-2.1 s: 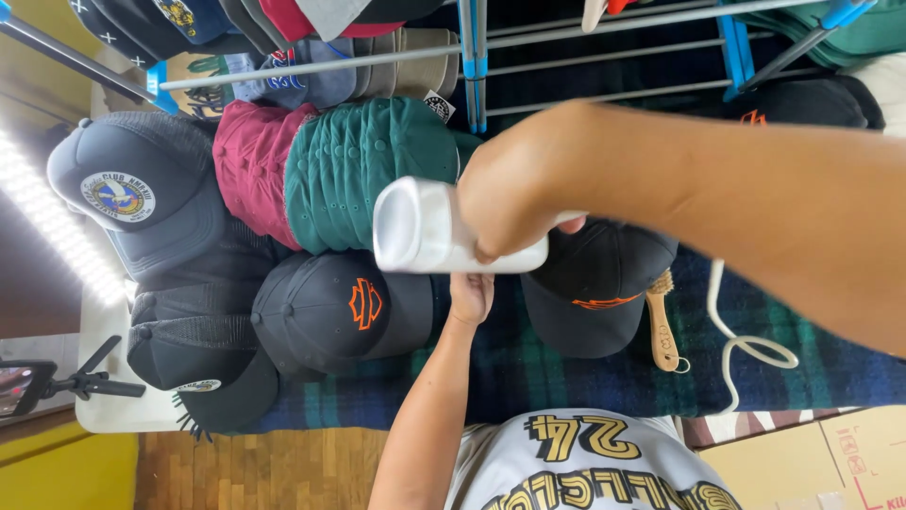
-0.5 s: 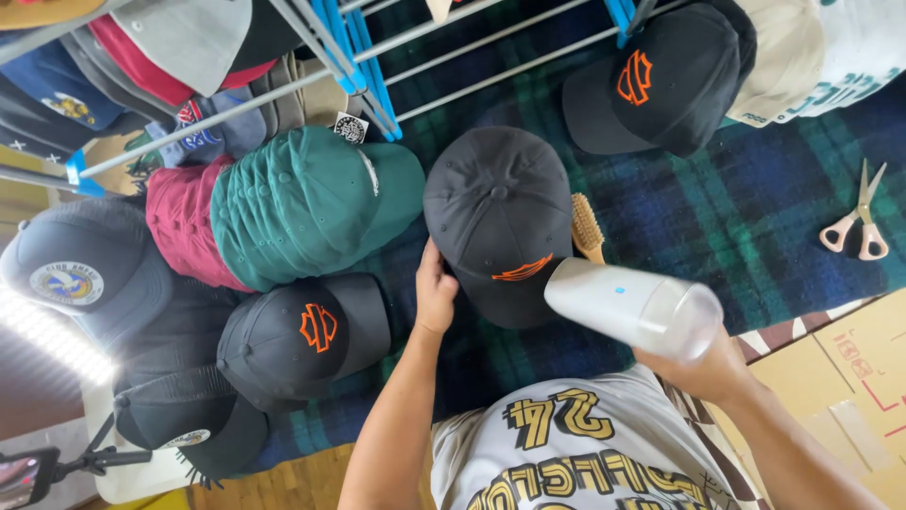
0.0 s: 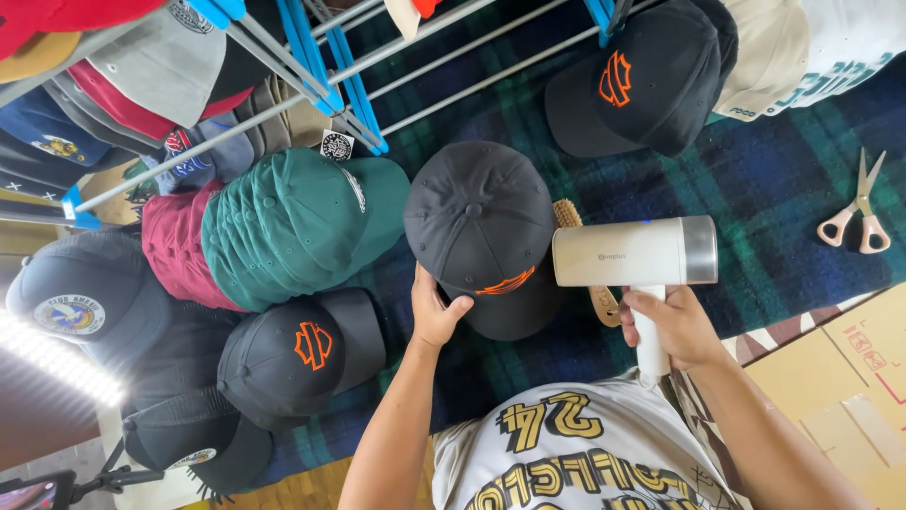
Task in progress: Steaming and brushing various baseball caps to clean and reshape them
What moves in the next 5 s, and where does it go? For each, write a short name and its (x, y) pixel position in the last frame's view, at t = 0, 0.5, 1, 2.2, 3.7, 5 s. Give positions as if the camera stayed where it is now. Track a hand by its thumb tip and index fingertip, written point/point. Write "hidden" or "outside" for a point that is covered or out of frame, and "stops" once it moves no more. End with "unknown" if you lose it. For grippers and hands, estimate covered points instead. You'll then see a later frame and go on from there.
white handheld garment steamer: (640, 262) (638, 201) (632, 138) (593, 91) (462, 48) (646, 273)
right hand: (626, 295)/(623, 299) (631, 238)/(619, 243) (629, 185)/(626, 197) (617, 124)/(619, 141) (493, 67)/(523, 68) (617, 307)/(622, 339)

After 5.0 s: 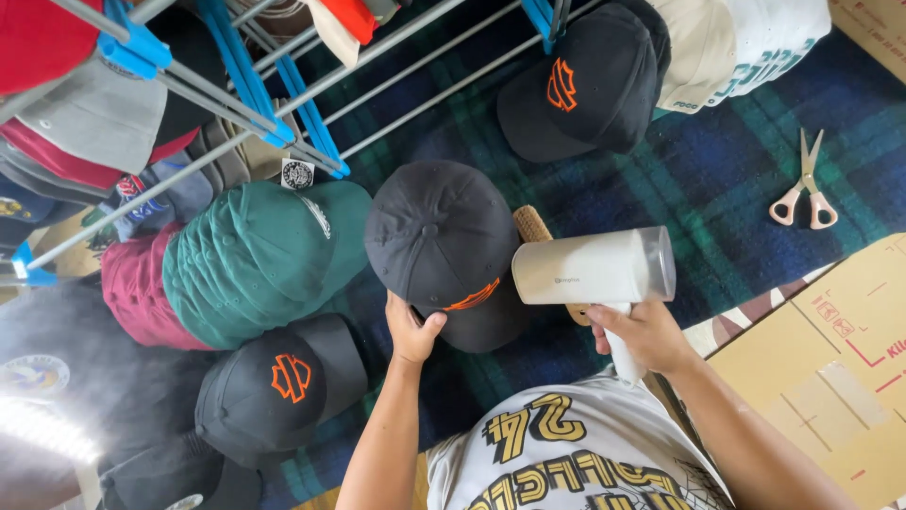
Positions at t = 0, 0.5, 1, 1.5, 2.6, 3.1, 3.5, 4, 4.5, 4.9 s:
white handheld garment steamer: (599, 275) (592, 303) (581, 334) (675, 215) (641, 197) stops
wooden brush: (539, 237) (539, 237) (539, 237) (539, 237) (546, 216) (462, 130) (479, 123) (396, 134) (351, 139) (326, 183)
black cap with orange logo: (446, 252) (447, 248) (447, 248) (446, 251) (449, 249) (451, 252) (450, 251) (433, 244) (429, 249) (426, 246)
left hand: (445, 317)/(407, 262) (442, 312)/(400, 256) (442, 311)/(401, 256) (442, 310)/(417, 263) (449, 323)/(407, 261) (450, 324)/(408, 263) (450, 320)/(403, 257) (435, 303)/(404, 249) (427, 306)/(383, 242) (426, 308)/(380, 242)
right hand: (585, 306)/(594, 336) (583, 337)/(603, 355) (583, 331)/(600, 348) (670, 233)/(656, 247) (575, 268)/(572, 238) (514, 164)/(493, 145) (526, 148)/(508, 125) (436, 131)/(417, 136) (436, 117)/(406, 118) (368, 169)/(378, 172)

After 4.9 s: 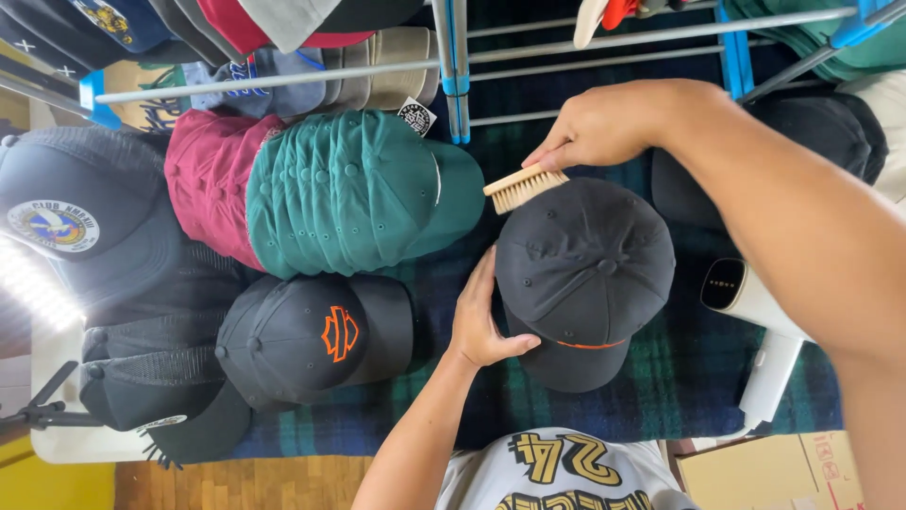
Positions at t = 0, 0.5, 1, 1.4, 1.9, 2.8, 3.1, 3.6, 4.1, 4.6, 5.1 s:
wooden brush: (538, 180) (563, 183) (488, 289) (542, 362) (636, 403) (680, 333) (704, 299) (720, 245) (654, 216) (682, 301) (729, 323)
black cap with orange logo: (583, 280) (586, 282) (592, 266) (592, 266) (589, 281) (575, 272) (577, 275) (582, 278) (583, 280) (594, 286) (610, 295)
left hand: (540, 338)/(503, 243) (539, 339)/(493, 242) (426, 268)/(470, 229) (435, 267)/(477, 234) (479, 282)/(508, 247) (475, 277)/(493, 250) (481, 279)/(498, 250) (485, 284)/(501, 254) (487, 285)/(505, 255) (494, 280)/(506, 245) (486, 252)/(524, 200)
right hand: (535, 166)/(527, 168) (676, 167)/(626, 157) (490, 324)/(494, 322) (562, 369)/(522, 338) (643, 417)/(633, 400) (673, 358)/(674, 335) (689, 335)/(710, 291) (718, 276)/(721, 239) (654, 229)/(644, 213) (674, 355)/(682, 310) (711, 295)/(670, 219)

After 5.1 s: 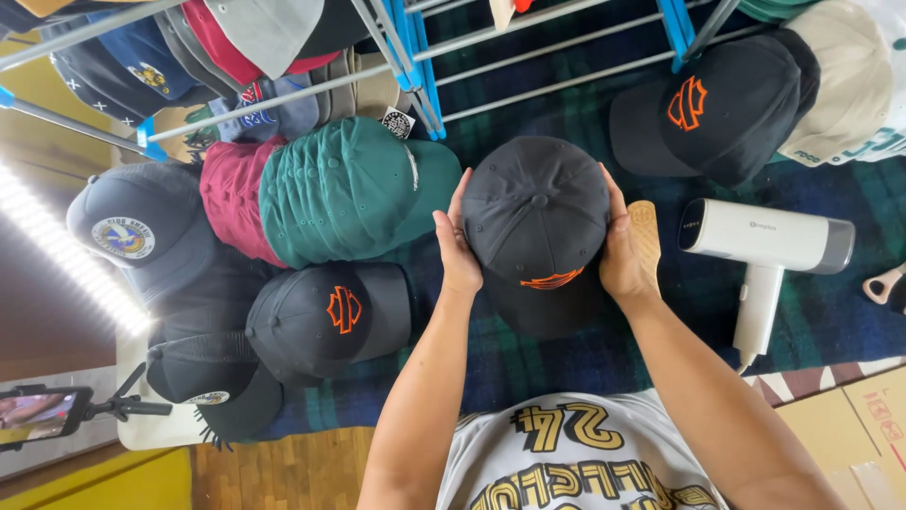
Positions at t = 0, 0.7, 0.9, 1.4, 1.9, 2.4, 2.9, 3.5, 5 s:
black cap with orange logo: (537, 231) (535, 233) (540, 223) (561, 206) (591, 249) (639, 262) (602, 257) (622, 271) (504, 229)
left hand: (437, 215)/(471, 171) (423, 206)/(473, 164) (424, 199)/(484, 148) (378, 169)/(458, 127) (472, 288)/(507, 163) (607, 334)/(577, 275) (553, 323)/(558, 290) (525, 268)/(553, 231) (400, 241)/(417, 251)
right hand: (628, 220)/(597, 165) (626, 217)/(593, 169) (646, 219)/(609, 156) (643, 253)/(686, 94) (683, 168)/(693, 154) (722, 236)/(746, 164) (669, 305)/(656, 270) (723, 312)/(667, 254) (567, 314)/(566, 278)

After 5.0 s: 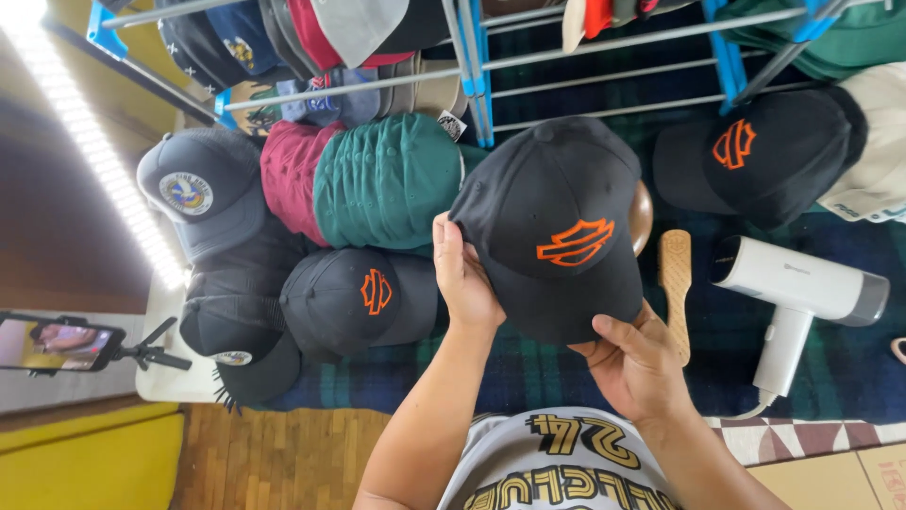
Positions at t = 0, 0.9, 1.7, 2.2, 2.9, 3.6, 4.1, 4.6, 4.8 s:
black cap with orange logo: (552, 227) (397, 288) (391, 291) stops
black cap with orange logo: (756, 153) (756, 153) (756, 153) (756, 153) (724, 162) (756, 180) (601, 225) (617, 201) (668, 185)
left hand: (450, 225)/(464, 237) (376, 324)/(307, 285) (378, 326)/(333, 307) (429, 313)/(383, 279) (540, 302)/(511, 261) (564, 330)/(534, 270) (558, 300)/(581, 245) (625, 240)/(607, 214) (543, 140)/(533, 122)
right hand: (599, 319)/(600, 286) (473, 310)/(466, 287) (455, 288)/(449, 258) (474, 350)/(464, 315) (743, 149)/(841, 111) (904, 183)/outside (653, 369)/(695, 253) (722, 292)/(717, 270) (822, 307)/(804, 267)

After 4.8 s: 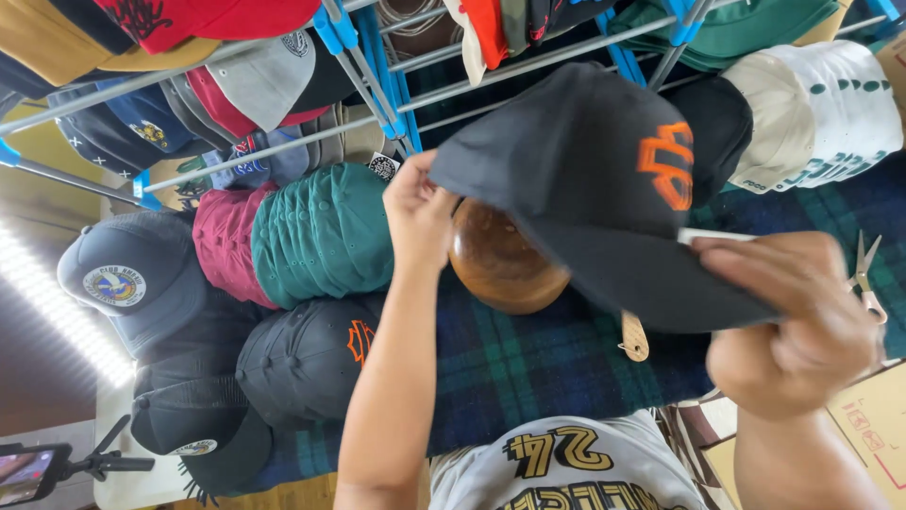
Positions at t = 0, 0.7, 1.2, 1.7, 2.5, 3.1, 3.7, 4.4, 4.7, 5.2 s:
wooden brush: (633, 334) (633, 334) (633, 334) (633, 334) (633, 334) (633, 334) (633, 334) (610, 250) (598, 233) (555, 178)
black cap with orange logo: (595, 191) (520, 261) (519, 269) (517, 270) (514, 269) (516, 264) (510, 268) (503, 266) stops
left hand: (464, 173)/(453, 157) (467, 237)/(455, 180) (440, 267)/(430, 180) (437, 282)/(434, 193) (425, 234)/(451, 182) (536, 323)/(427, 236) (501, 163)/(522, 166) (517, 315)/(432, 230) stops
right hand: (734, 295)/(712, 260) (530, 389)/(527, 338) (565, 269)/(556, 162) (576, 291)/(558, 179) (592, 201)/(541, 170) (529, 323)/(583, 200) (532, 316)/(579, 199) (626, 287)/(626, 252) (608, 255)/(606, 225) (566, 184)/(557, 167)

